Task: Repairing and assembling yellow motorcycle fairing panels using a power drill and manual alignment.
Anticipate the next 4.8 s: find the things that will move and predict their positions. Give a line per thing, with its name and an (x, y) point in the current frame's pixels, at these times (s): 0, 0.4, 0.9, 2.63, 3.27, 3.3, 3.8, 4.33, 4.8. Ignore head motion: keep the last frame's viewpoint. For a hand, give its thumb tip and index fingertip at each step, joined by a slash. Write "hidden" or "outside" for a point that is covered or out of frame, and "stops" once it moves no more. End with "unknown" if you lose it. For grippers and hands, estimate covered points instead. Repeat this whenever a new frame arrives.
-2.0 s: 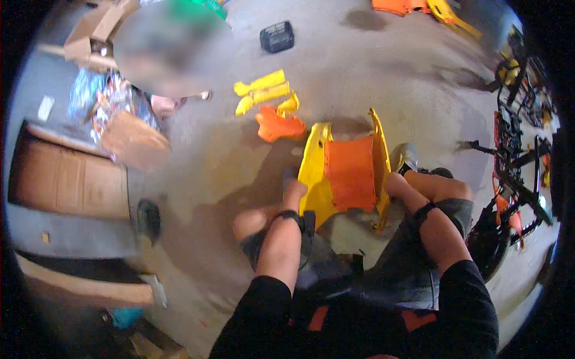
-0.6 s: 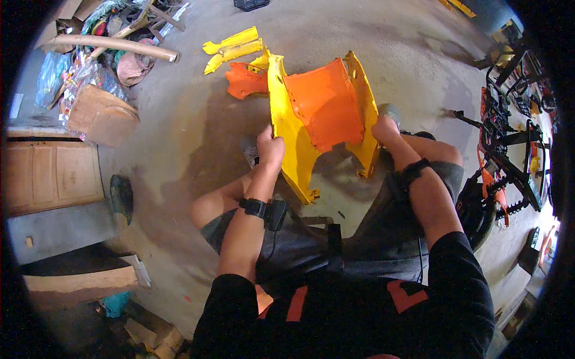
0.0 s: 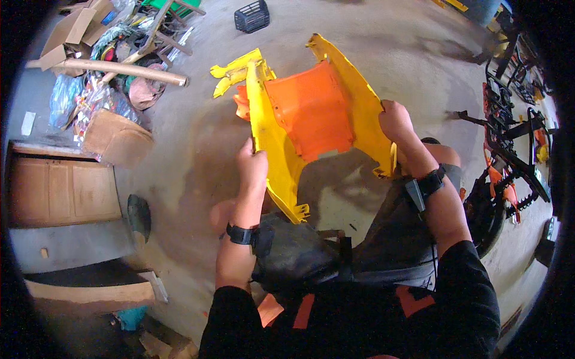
yellow and orange fairing assembly: (313, 115) (316, 117) (304, 123) (330, 149) (327, 157) (326, 157) (326, 153) (326, 148) (327, 147)
left hand: (262, 151)/(263, 133) (269, 154)/(268, 134) (270, 146)/(270, 132) (311, 171)/(300, 156) (307, 176)/(300, 168) (308, 177)/(300, 169) (315, 170)/(300, 166) (344, 146)/(341, 137) (356, 136)/(345, 123)
right hand: (383, 113)/(381, 111) (386, 112)/(385, 107) (377, 115)/(372, 109) (375, 154)/(378, 152) (370, 161)/(371, 156) (370, 161)/(371, 157) (367, 161)/(369, 152) (377, 155)/(380, 156) (370, 144)/(376, 140)

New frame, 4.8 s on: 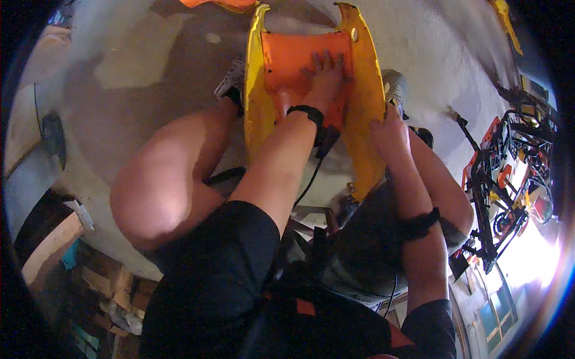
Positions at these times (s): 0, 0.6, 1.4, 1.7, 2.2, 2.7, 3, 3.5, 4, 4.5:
left hand: (347, 78)/(340, 55) (349, 80)/(332, 54) (350, 79)/(334, 56) (345, 73)/(333, 54) (347, 71)/(336, 54) (346, 73)/(335, 55) (340, 88)/(335, 69) (342, 83)/(335, 61) (335, 104)/(328, 87) (335, 94)/(327, 78)
right hand: (376, 117)/(383, 111) (376, 119)/(380, 112) (380, 119)/(385, 113) (378, 118)/(383, 114) (376, 127)/(380, 116) (374, 125)/(380, 121) (379, 121)/(381, 117) (371, 123)/(374, 121) (369, 117)/(372, 118) (365, 118)/(367, 117)

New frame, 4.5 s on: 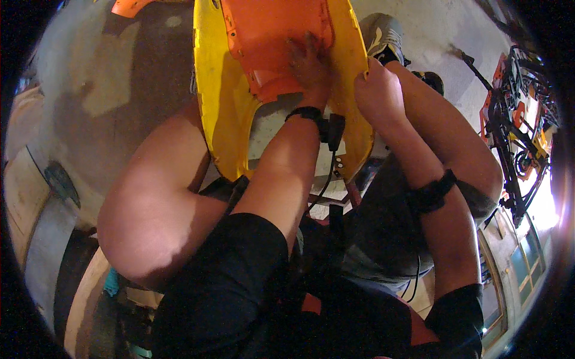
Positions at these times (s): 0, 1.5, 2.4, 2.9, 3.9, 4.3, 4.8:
yellow and orange fairing assembly: (275, 50) (278, 52) (278, 43) (281, 42) (280, 41) (278, 39) (277, 38)
left hand: (322, 52)/(309, 37) (331, 40)/(315, 21) (336, 22)/(318, 11) (338, 22)/(320, 20) (329, 32)/(316, 10) (332, 35)/(318, 8) (331, 46)/(318, 13)

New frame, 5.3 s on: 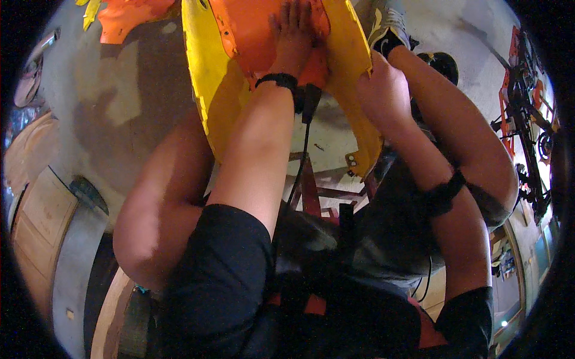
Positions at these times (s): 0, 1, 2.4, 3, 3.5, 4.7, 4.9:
yellow and orange fairing assembly: (266, 38) (271, 45) (289, 36) (289, 22) outside outside outside
left hand: (320, 32)/(306, 5) (323, 65)/(298, 56) (328, 72)/(307, 58) (323, 69)/(312, 49) (271, 47)/(241, 27) (228, 57)/(230, 23) (268, 34)/(259, 3)
right hand: (360, 72)/(368, 65) (364, 74)/(369, 57) (379, 98)/(385, 110) (402, 66)/(404, 74) (481, 60)/(458, 52) (527, 106)/(514, 89) (539, 126)/(526, 102)

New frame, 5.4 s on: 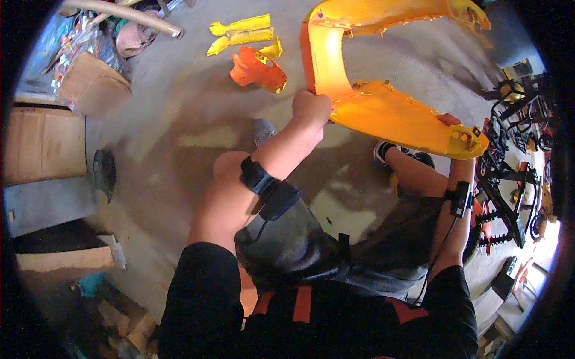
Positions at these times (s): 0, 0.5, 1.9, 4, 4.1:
yellow and orange fairing assembly: (337, 65) (323, 49) (321, 60) (336, 56) (338, 56)
left hand: (328, 99)/(330, 90) (317, 87)/(315, 78) (284, 95)/(289, 102) (336, 96)/(337, 89) (337, 96)/(339, 88)
right hand: (455, 114)/(443, 109) (473, 117)/(460, 115) (404, 179)/(405, 179) (348, 106)/(351, 104) (349, 107)/(352, 104)

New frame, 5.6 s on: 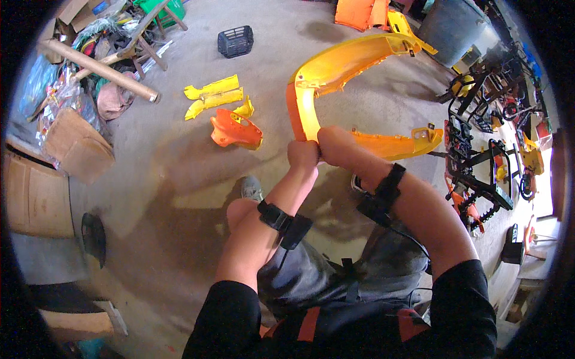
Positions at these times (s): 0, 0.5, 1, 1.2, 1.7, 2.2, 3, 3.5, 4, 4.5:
left hand: (316, 139)/(314, 136) (313, 144)/(315, 140) (316, 145)/(318, 142) (314, 147)/(317, 145) (318, 148)/(320, 147) (314, 148)/(317, 147) (315, 149)/(318, 148) (317, 149)/(320, 149) (318, 152)/(322, 152) (304, 148)/(304, 146)
right hand: (322, 152)/(326, 147) (322, 153)/(326, 150) (322, 157)/(329, 152) (322, 159)/(327, 154) (327, 158)/(328, 154) (326, 159)/(328, 155) (323, 160)/(326, 155) (325, 160)/(326, 156) (325, 163)/(328, 158) (325, 151)/(333, 148)

